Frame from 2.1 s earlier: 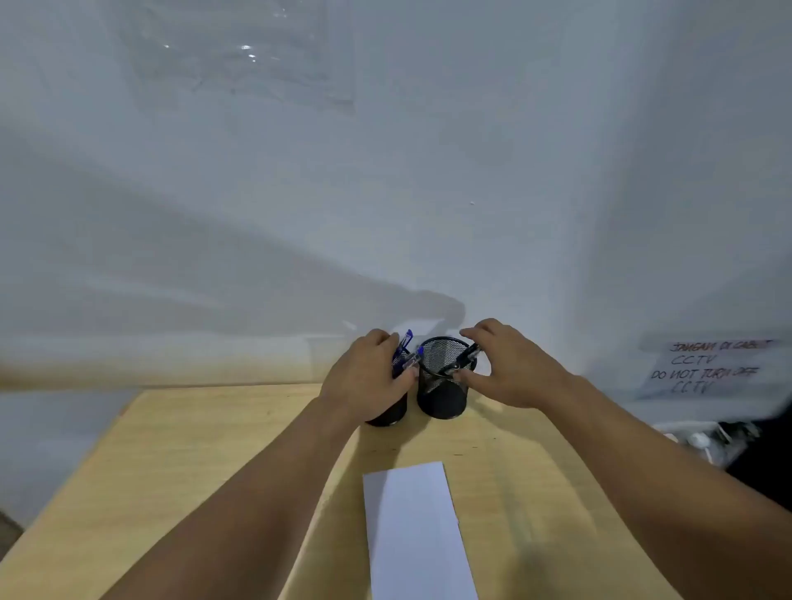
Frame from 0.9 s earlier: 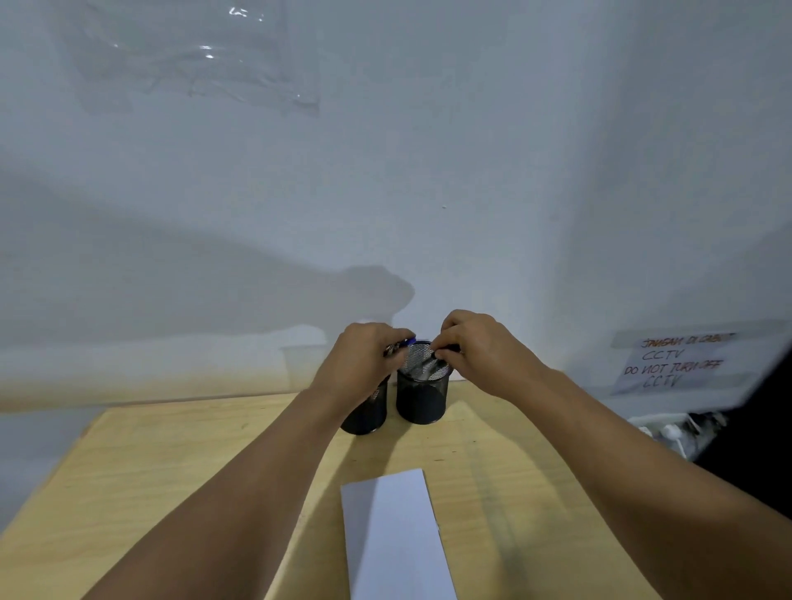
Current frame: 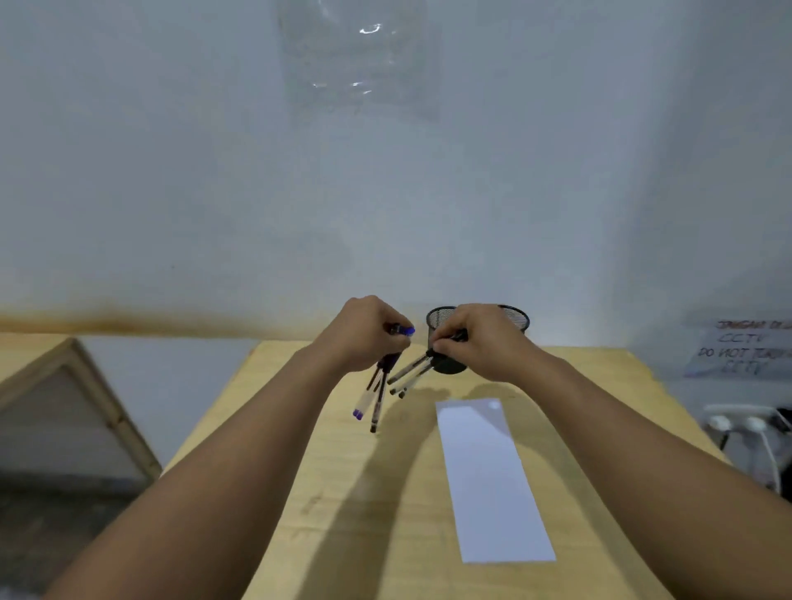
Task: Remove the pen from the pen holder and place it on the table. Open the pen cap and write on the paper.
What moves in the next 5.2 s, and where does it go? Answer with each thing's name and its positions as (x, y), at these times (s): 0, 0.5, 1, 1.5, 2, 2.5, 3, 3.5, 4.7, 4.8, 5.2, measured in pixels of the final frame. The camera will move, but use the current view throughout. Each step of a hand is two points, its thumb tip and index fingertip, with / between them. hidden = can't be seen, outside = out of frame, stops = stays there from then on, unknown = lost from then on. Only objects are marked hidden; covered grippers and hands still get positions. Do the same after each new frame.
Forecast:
pair of blue pens: (377, 381) (334, 468) (330, 458) (342, 428) stops
black gel pen: (380, 396) (358, 476) (366, 466) (372, 443) (375, 441) (452, 444) (463, 432) (480, 430) (494, 381) (480, 377) (479, 384)
black gel pen: (420, 374) (379, 446) (381, 459) (383, 445) stops
black gel pen: (415, 375) (371, 442) stops
black gel pen: (411, 366) (363, 441) (375, 436) (368, 437) stops
clear pen cap with black clip: hidden hidden hidden (371, 411) (354, 415) (416, 428) (438, 432) (424, 433) (409, 440) stops
left hand: (405, 336)/(412, 330) (367, 415)/(363, 409) (367, 408)/(358, 389) (354, 456)/(361, 442) (349, 423)/(362, 398) (414, 428)/(421, 423) (438, 429)/(444, 429) (420, 432)/(423, 430) (472, 506)/(459, 468) (471, 507)/(459, 468) (468, 505)/(452, 464)
right hand: (437, 344)/(431, 344) (384, 425)/(377, 425) (393, 422)/(386, 397) (360, 470)/(382, 466) (394, 479)/(397, 460) (461, 453)/(454, 446) (446, 433)/(444, 438) (466, 430)/(457, 418) (466, 378)/(458, 371) (454, 377)/(446, 372) (451, 392)/(447, 384)

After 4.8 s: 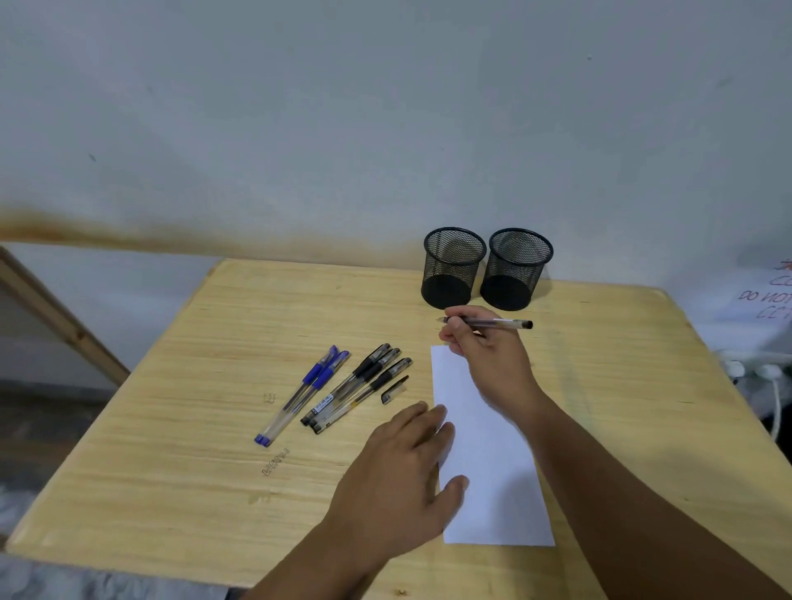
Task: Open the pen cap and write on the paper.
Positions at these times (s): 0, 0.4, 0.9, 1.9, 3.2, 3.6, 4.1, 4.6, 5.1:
black gel pen: (486, 323) (483, 329) (480, 327) (479, 330) (483, 328) (486, 326) (503, 322) (518, 326) (526, 364)
left hand: (463, 476)/(451, 427) (459, 473)/(443, 421) (459, 480)/(441, 422) (459, 478)/(440, 421) (458, 480)/(441, 424) (459, 480)/(442, 424) (460, 481)/(442, 426) (464, 466)/(444, 398) (392, 398)/(396, 406)
right hand: (454, 320)/(445, 314) (448, 336)/(444, 326) (444, 338)/(448, 338) (443, 343)/(447, 344) (447, 339)/(453, 342) (448, 339)/(454, 342) (465, 329)/(467, 334) (480, 332)/(478, 337) (480, 372)/(481, 376)

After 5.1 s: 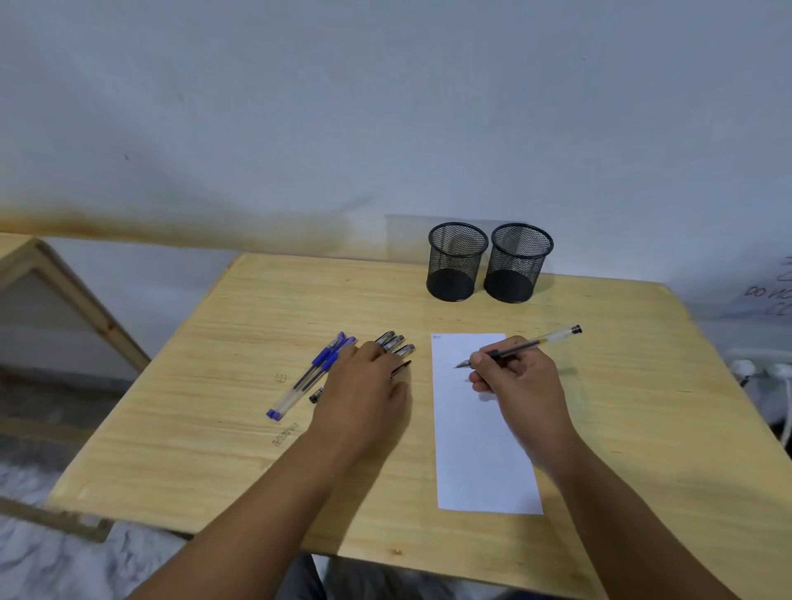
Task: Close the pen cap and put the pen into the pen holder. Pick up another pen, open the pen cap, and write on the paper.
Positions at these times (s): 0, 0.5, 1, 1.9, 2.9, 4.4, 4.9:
black gel pen: (520, 348) (524, 357) (503, 359) (504, 288) (472, 247) (458, 276) (458, 276)
black gel pen: (402, 351) (402, 351) (402, 351) (402, 351) (402, 351) (402, 351) (372, 376)
clear pen cap with black clip: (402, 367) (420, 368) (437, 372) (478, 335) hidden (472, 268) (472, 268)
black mesh pen holder: (455, 261) (455, 261) (455, 261) (455, 261) (453, 260) (451, 280) (451, 280)
left hand: (394, 379)/(398, 386) (401, 374)/(411, 367) (422, 371)/(432, 366) (442, 344)/(436, 317) (461, 271)/(441, 254) (369, 373)/(375, 362) (350, 392)/(355, 397)
right hand: (477, 355)/(477, 359) (478, 366)/(482, 362) (457, 367)/(463, 361) (489, 297)/(477, 298) (479, 236)/(476, 235) (432, 326)/(424, 315) (402, 350)/(404, 335)

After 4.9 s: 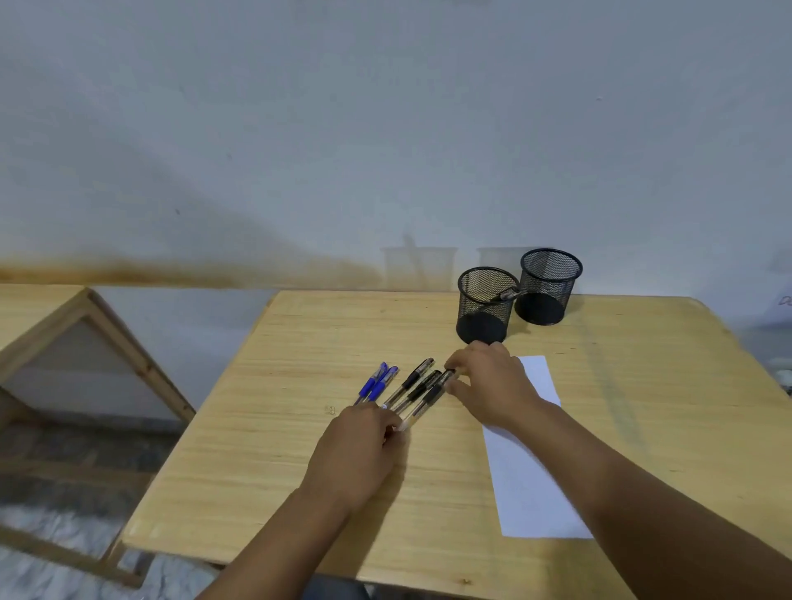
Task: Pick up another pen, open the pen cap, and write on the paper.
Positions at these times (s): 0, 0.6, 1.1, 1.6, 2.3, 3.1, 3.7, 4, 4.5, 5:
black gel pen: (424, 403) (509, 381) (509, 394) (513, 399) (544, 452) (551, 396) (530, 336) stops
clear pen cap with black clip: (445, 377) (522, 344) (488, 373) (490, 379) (458, 385) (436, 382) stops
left hand: (402, 420)/(405, 424) (485, 425)/(489, 421) (489, 371)/(494, 375) (490, 375)/(495, 376) (465, 386)/(466, 384) (507, 429)/(480, 372) (508, 429)/(481, 371) (507, 430)/(480, 371) (508, 428)/(480, 367) (516, 434)/(479, 369)
right hand: (445, 376)/(445, 362) (515, 356)/(510, 348) (504, 383)/(497, 395) (505, 390)/(501, 404) (526, 418)/(515, 385) (517, 394)/(520, 360) (493, 341)/(490, 340) (499, 347)/(496, 342) (494, 350)/(505, 349) (491, 347)/(501, 354)

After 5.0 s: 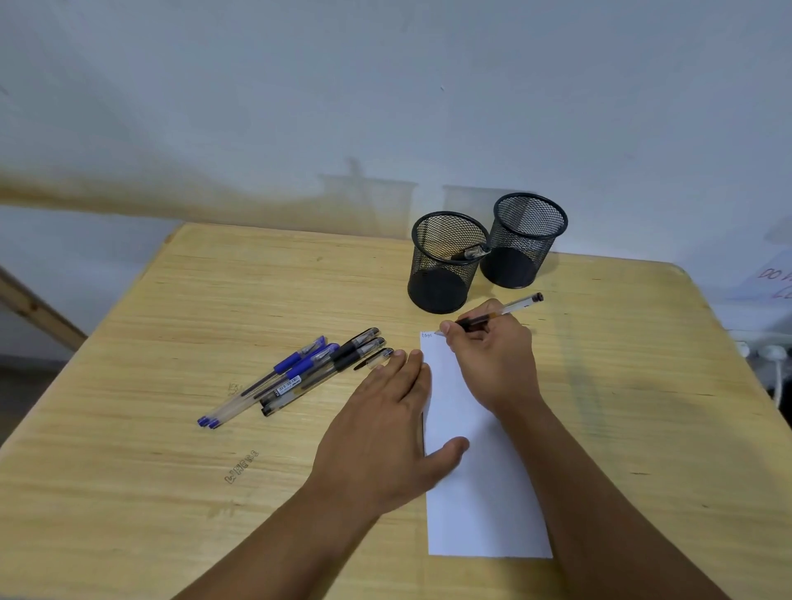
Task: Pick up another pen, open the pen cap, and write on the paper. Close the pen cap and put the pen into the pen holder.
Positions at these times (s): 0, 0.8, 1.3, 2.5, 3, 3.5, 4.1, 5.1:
black gel pen: (493, 315) (493, 314) (496, 313) (499, 313) (532, 312) (530, 370) (550, 403) (529, 425)
clear pen cap with black clip: (374, 359) (374, 359) (374, 359) (374, 359) (374, 359) (382, 357) (388, 361) (417, 402)
left hand: (465, 433)/(429, 346) (466, 433)/(430, 345) (466, 433)/(430, 345) (468, 431)/(432, 343) (465, 432)/(426, 345) (393, 366)/(394, 346) (392, 363)/(403, 341) (402, 405)/(394, 391)
right hand: (446, 318)/(457, 329) (445, 321)/(456, 327) (449, 320)/(461, 327) (454, 321)/(466, 327) (477, 318)/(489, 321) (471, 379)/(486, 380) (482, 409)/(494, 406) (474, 420)/(476, 411)

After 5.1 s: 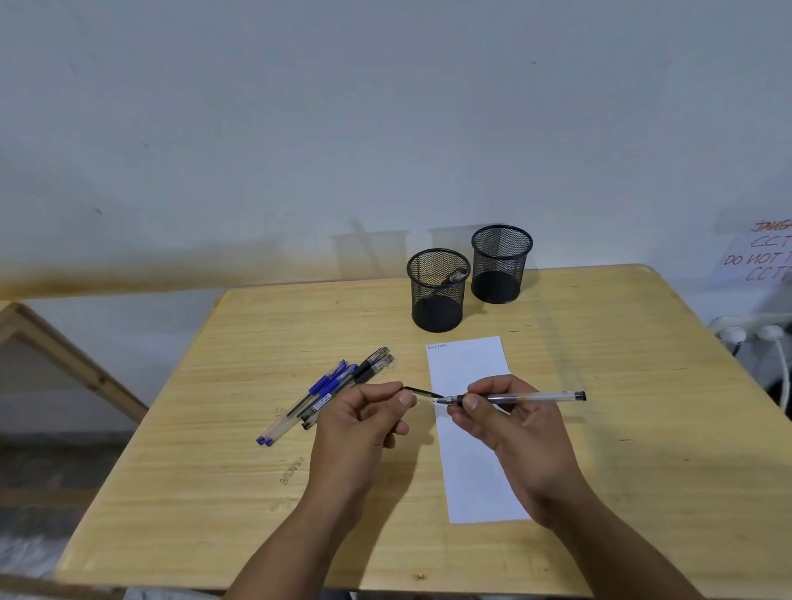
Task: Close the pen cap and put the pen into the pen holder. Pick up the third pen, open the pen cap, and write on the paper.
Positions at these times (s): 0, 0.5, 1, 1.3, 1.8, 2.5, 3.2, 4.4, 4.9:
black gel pen: (511, 398) (491, 400) (493, 407) (498, 400) (560, 325) (499, 275) (456, 267) (451, 276) (451, 276)
black gel pen: (348, 392) (348, 392) (348, 392) (348, 392) (348, 392) (348, 392) hidden (366, 407) (412, 385)
clear pen cap with black clip: (422, 393) (429, 393) (431, 392) (439, 385) (497, 328) (523, 305) hidden (469, 258) (469, 258)
left hand: (410, 395)/(404, 387) (417, 396)/(414, 386) (420, 396)/(420, 388) (426, 383)/(426, 376) (435, 334)/(418, 313) (455, 309)/(420, 280) (450, 317)/(419, 287) (353, 434)/(358, 441) (393, 427)/(408, 427)
right hand: (468, 401)/(469, 394) (457, 406)/(459, 391) (466, 413)/(460, 396) (472, 402)/(468, 387) (528, 323)/(526, 324) (499, 285)/(508, 267) (453, 246)/(464, 243) (389, 378)/(378, 372) (429, 367)/(437, 329)

